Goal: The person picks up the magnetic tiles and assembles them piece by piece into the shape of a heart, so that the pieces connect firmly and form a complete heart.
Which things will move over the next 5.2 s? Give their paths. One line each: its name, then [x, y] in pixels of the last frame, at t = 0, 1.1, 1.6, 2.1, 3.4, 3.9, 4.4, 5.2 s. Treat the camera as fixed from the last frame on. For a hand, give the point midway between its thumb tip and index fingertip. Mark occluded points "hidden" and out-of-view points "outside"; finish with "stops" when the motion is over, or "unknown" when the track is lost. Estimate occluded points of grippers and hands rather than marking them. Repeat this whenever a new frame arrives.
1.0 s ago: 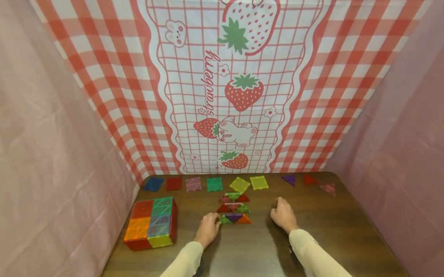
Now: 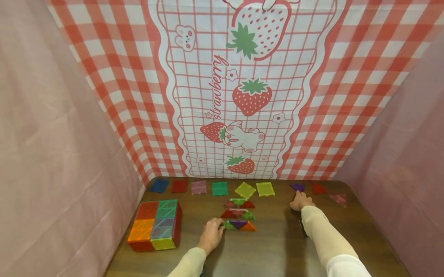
purple triangle tile: [298, 187] [286, 227] [251, 252] [241, 256] [241, 248] stops
red triangle tile: [318, 189] [318, 189] [318, 189] [318, 189] [318, 189] [318, 190] [303, 207] [275, 239]
left hand: [229, 225] [228, 232] [251, 252] [248, 252] [243, 249] stops
right hand: [299, 197] [294, 233] [264, 257] [252, 256] [312, 199] [310, 195] unknown

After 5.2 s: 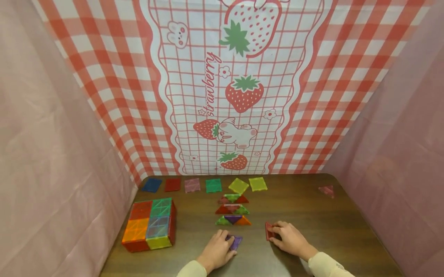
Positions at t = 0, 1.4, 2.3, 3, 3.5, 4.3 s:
red triangle tile: [269, 232] [241, 246] [244, 241] stops
pink triangle tile: [327, 191] [327, 191] [329, 188] [326, 189] [307, 203] [268, 232]
right hand: [272, 233] [246, 246] [319, 194] [320, 194] unknown

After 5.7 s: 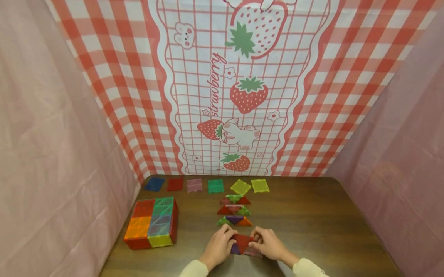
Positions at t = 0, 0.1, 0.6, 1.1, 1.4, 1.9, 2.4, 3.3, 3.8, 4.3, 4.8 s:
purple triangle tile: [234, 249] [234, 245] [232, 236] [232, 239] [232, 239] hidden hidden hidden hidden hidden hidden
pink triangle tile: [253, 249] [252, 245] [251, 236] [252, 238] [252, 238] [254, 242] stops
yellow square tile: [260, 185] [260, 185] [260, 185] [260, 185] [260, 185] [260, 185] [260, 186] [273, 194] [271, 202] [272, 220] [266, 231]
right hand: [253, 240] [253, 237] [251, 237] [251, 239] [252, 239] [266, 203] [266, 195] [278, 198] [276, 201] [275, 220] [269, 228]

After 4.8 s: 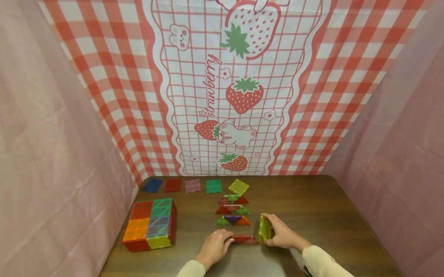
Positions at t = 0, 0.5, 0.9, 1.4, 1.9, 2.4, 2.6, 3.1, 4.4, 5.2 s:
purple triangle tile: hidden hidden hidden hidden [229, 240] [229, 240] [229, 240] [229, 240] [229, 240] [245, 244]
red triangle tile: [240, 239] [240, 238] [240, 239] [241, 239] [238, 240] [238, 240] [238, 240] [238, 240] [238, 240] [254, 244]
pink triangle tile: [252, 241] [251, 241] [250, 241] [250, 241] [249, 241] [249, 241] [249, 241] [249, 241] [249, 241] [264, 245]
yellow square tile: [264, 229] [256, 232] [256, 231] [256, 228] [256, 228] [256, 228] [256, 228] [255, 228] [255, 229] [270, 231]
green, purple and orange tile trapezoid: [232, 220] [232, 220] [232, 220] [232, 220] [232, 220] [233, 220] [233, 220] [233, 220] [240, 220] [253, 222]
left hand: [238, 236] [237, 236] [238, 236] [238, 236] [231, 221] [224, 217] [225, 217] [226, 219] [232, 220] [245, 223]
right hand: [267, 227] [258, 231] [256, 230] [256, 227] [257, 226] [257, 227] [257, 227] [257, 227] [256, 229] [271, 230]

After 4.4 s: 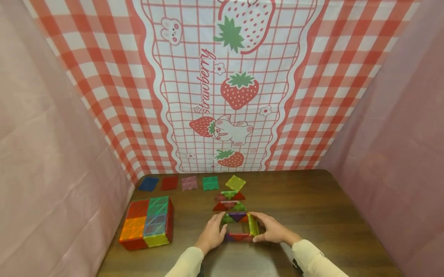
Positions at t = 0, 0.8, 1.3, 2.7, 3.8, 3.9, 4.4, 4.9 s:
purple triangle tile: [228, 237] [242, 241] stops
red triangle tile: [237, 237] [251, 240] stops
pink triangle tile: [247, 239] [261, 241] stops
yellow square tile: [253, 225] [267, 227] [268, 228] stops
teal green square tile: [210, 182] [210, 182] [211, 183] [200, 204] [203, 205] [206, 201] [245, 220] [256, 227]
green, purple and orange tile trapezoid: [237, 217] [250, 218] stops
left hand: [230, 217] [242, 219] [214, 193] [207, 215] [209, 205] [214, 202] [251, 218] [261, 226]
right hand: [254, 225] [268, 226] stops

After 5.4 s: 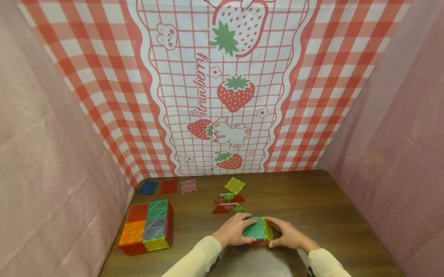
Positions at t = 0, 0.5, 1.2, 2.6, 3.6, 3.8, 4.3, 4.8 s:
pink square tile: [189, 186] [189, 186] [189, 186] hidden [202, 223] [210, 222] [236, 227] [237, 227]

